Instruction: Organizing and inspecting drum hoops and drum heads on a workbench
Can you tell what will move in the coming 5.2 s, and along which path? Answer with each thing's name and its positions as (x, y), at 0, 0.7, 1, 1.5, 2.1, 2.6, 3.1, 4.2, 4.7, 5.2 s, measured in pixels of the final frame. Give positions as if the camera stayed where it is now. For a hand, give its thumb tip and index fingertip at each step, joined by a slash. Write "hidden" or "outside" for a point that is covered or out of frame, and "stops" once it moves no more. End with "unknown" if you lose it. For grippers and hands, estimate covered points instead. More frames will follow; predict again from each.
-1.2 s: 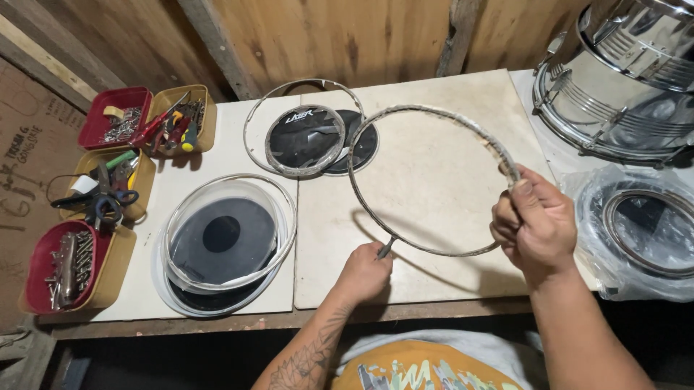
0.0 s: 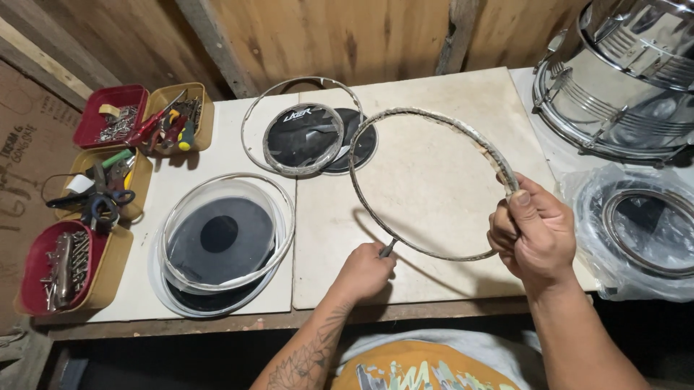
worn metal drum hoop: (434, 184) (448, 169) (446, 176) (438, 184) (452, 170) (439, 188) (441, 182) (445, 187) (442, 185) (442, 192)
small metal pliers: (386, 250) (386, 250) (390, 248) (389, 249) (388, 250) (391, 249) (389, 248) (393, 248) (373, 258) (370, 281)
left hand: (390, 259)/(391, 269) (386, 259)/(383, 269) (394, 257)/(392, 267) (392, 256)/(388, 266) (390, 256)/(386, 268) (393, 257)/(394, 268) (390, 257)/(389, 266) (395, 258)/(402, 262) (379, 266)/(382, 271) (373, 291)/(387, 293)
right hand: (518, 195)/(508, 174) (545, 163)/(525, 155) (537, 188)/(521, 176) (526, 203)/(516, 180) (550, 169)/(530, 160) (525, 213)/(514, 187) (533, 200)/(522, 178) (532, 219)/(523, 192) (530, 180)/(514, 174) (541, 182)/(522, 173)

